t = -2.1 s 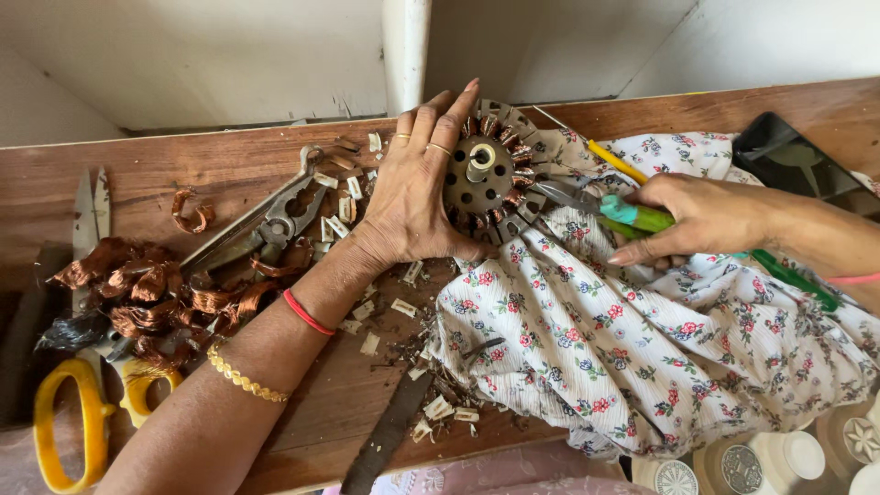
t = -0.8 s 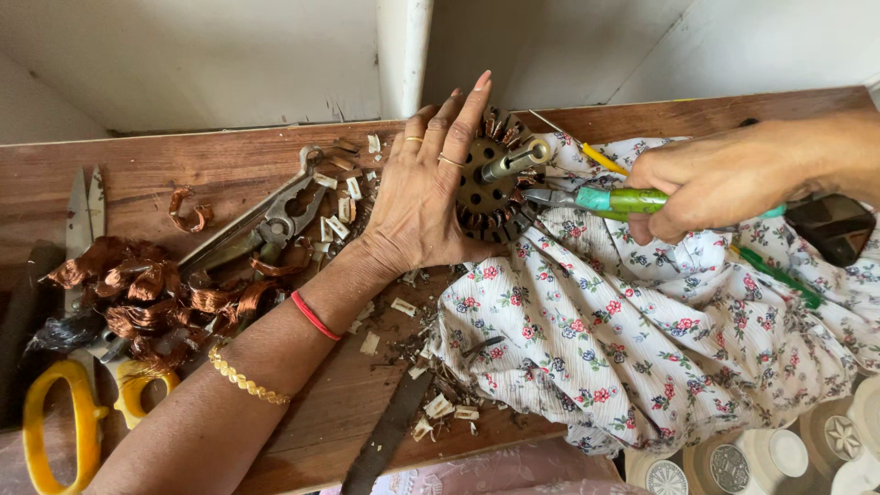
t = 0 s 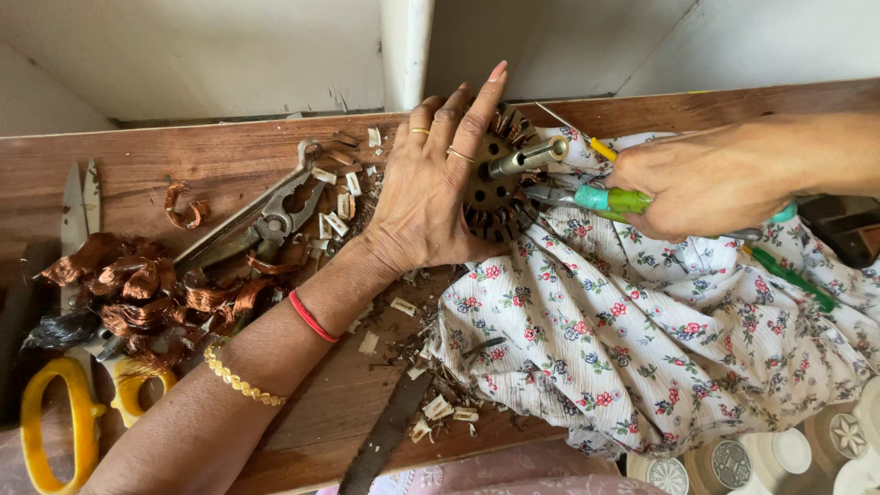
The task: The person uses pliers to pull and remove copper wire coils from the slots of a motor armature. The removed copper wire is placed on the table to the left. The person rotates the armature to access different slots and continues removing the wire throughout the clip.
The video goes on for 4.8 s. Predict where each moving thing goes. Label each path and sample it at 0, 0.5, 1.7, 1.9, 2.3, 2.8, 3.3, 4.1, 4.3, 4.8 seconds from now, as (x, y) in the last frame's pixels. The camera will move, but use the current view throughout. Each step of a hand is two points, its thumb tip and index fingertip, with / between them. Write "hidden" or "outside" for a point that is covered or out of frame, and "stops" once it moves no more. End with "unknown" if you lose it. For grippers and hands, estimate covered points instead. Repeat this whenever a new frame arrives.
green-handled pliers: (623, 203) (630, 223) (629, 229) (633, 227) (649, 230) (659, 247) (648, 230) (635, 236) (635, 241) (635, 253)
left hand: (504, 233)/(489, 65) (501, 228)/(496, 66) (518, 239)/(500, 67) (514, 243)/(502, 66) (506, 250)/(498, 65) (509, 252)/(495, 70) (513, 247)/(493, 70) (510, 242)/(496, 68) (513, 243)/(499, 68) (512, 251)/(500, 73)
right hand: (656, 222)/(653, 206) (645, 253)/(660, 241) (622, 285)/(648, 251) (616, 274)/(641, 248) (639, 267)/(647, 261) (685, 277)/(687, 269) (676, 270)/(669, 263) (681, 252)/(693, 241) (651, 280)/(645, 262) (666, 300)/(641, 269)

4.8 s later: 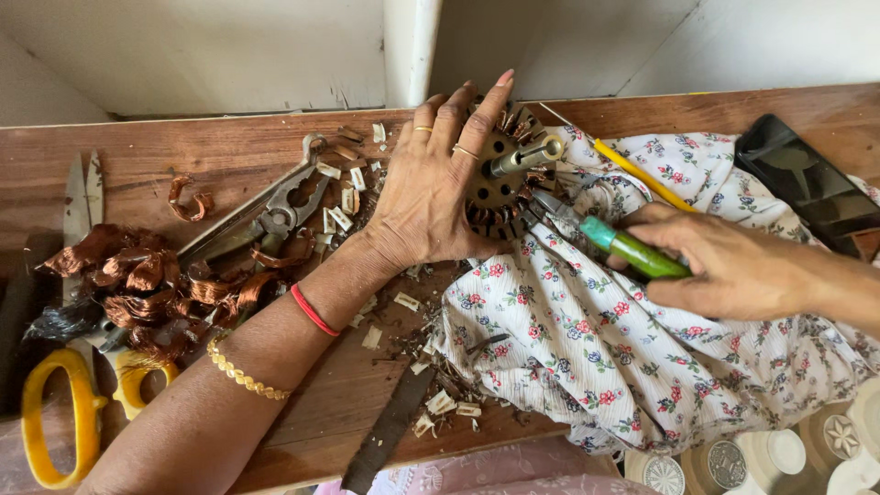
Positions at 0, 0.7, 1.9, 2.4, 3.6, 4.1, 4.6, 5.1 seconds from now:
green-handled pliers: (627, 250) (632, 197) (629, 230) (653, 218) (640, 202) (635, 185) (637, 204) (633, 235)
left hand: (508, 246)/(497, 73) (503, 235)/(502, 72) (505, 241)/(505, 68) (498, 249)/(493, 67) (499, 227)/(504, 75) (502, 233)/(510, 72) (505, 230)/(510, 71) (507, 247)/(510, 76)
right hand: (656, 296)/(632, 266) (650, 224)/(650, 211) (612, 266)/(642, 246) (650, 267)/(640, 238) (674, 244)/(658, 229) (672, 219)/(641, 184) (632, 248)/(646, 219) (610, 276)/(631, 266)

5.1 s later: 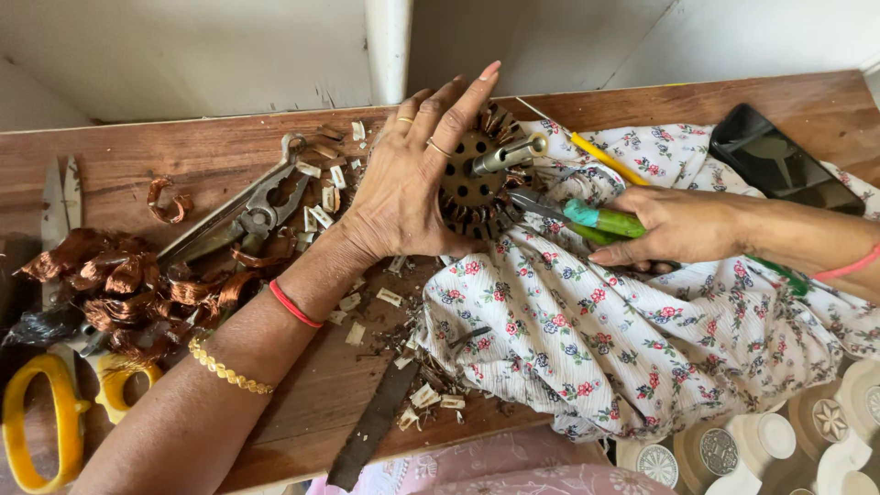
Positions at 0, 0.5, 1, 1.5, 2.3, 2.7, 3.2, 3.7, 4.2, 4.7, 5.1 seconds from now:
green-handled pliers: (612, 226) (617, 227) (624, 238) (619, 228) (616, 181) (618, 196) (613, 234) (614, 215) (610, 224) (618, 225) (620, 231)
right hand: (590, 266)/(612, 256) (611, 267)/(610, 249) (644, 283)/(635, 271) (639, 273)/(628, 262) (654, 212)/(632, 190) (616, 242)/(655, 221) (592, 279)/(618, 252) (588, 256)/(639, 245) (590, 287)/(628, 247) (604, 269)/(618, 261) (622, 269)/(629, 247)

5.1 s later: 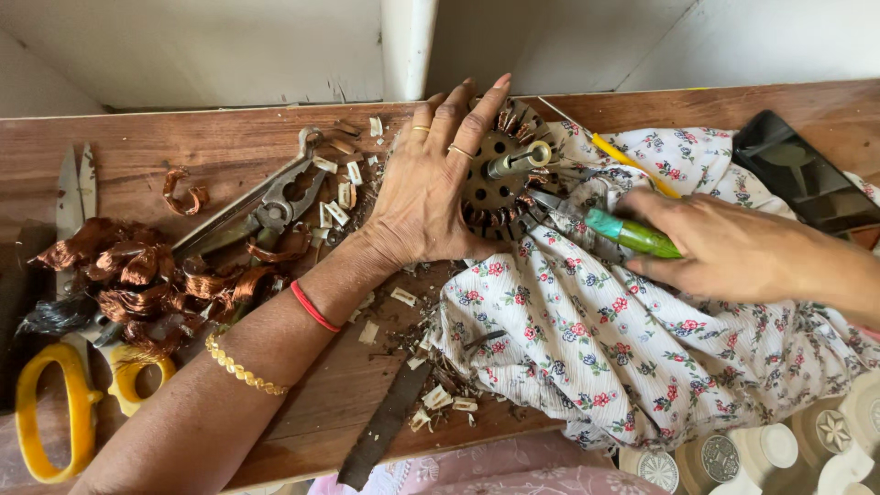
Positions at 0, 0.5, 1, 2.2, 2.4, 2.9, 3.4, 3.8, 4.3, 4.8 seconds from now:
left hand: (504, 242)/(494, 74) (508, 242)/(495, 77) (514, 239)/(496, 73) (509, 235)/(500, 63) (508, 242)/(488, 61) (503, 243)/(479, 60) (496, 244)/(474, 62) (498, 242)/(474, 60) (505, 243)/(478, 62) (511, 239)/(483, 67)
right hand: (635, 277)/(642, 254) (664, 283)/(649, 272) (655, 269)/(645, 261) (611, 283)/(634, 250) (610, 281)/(628, 250) (644, 280)/(642, 245) (651, 293)/(645, 284) (646, 287)/(635, 276) (653, 273)/(659, 262) (640, 264)/(637, 258)

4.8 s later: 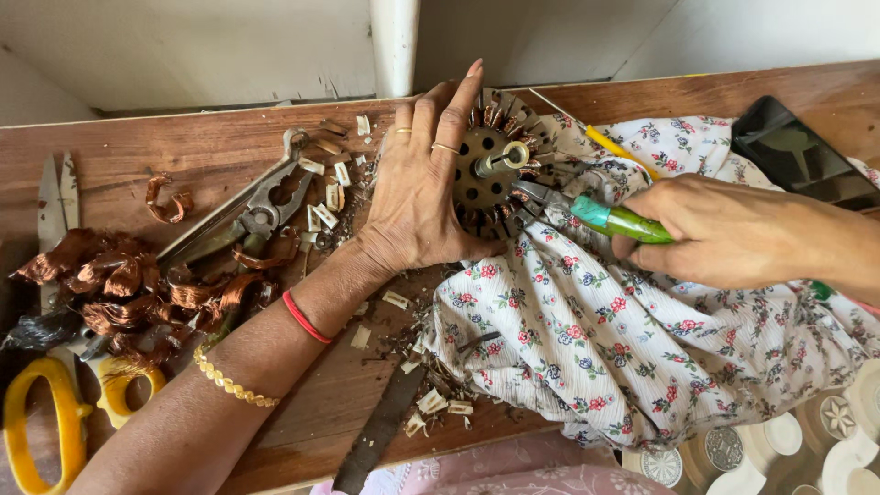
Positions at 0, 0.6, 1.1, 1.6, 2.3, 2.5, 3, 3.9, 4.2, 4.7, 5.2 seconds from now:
left hand: (505, 239)/(471, 64) (502, 235)/(469, 61) (503, 224)/(471, 61) (497, 230)/(474, 65) (507, 239)/(483, 67) (506, 242)/(481, 68) (506, 243)/(485, 75) stops
right hand: (637, 261)/(634, 255) (601, 247)/(616, 218) (599, 267)/(631, 234) (592, 264)/(623, 238) (592, 263)/(622, 239) (590, 263)/(625, 239) (589, 266)/(616, 236) (592, 265)/(620, 241) (592, 265)/(621, 243) (592, 266)/(619, 237) (591, 265)/(616, 235)

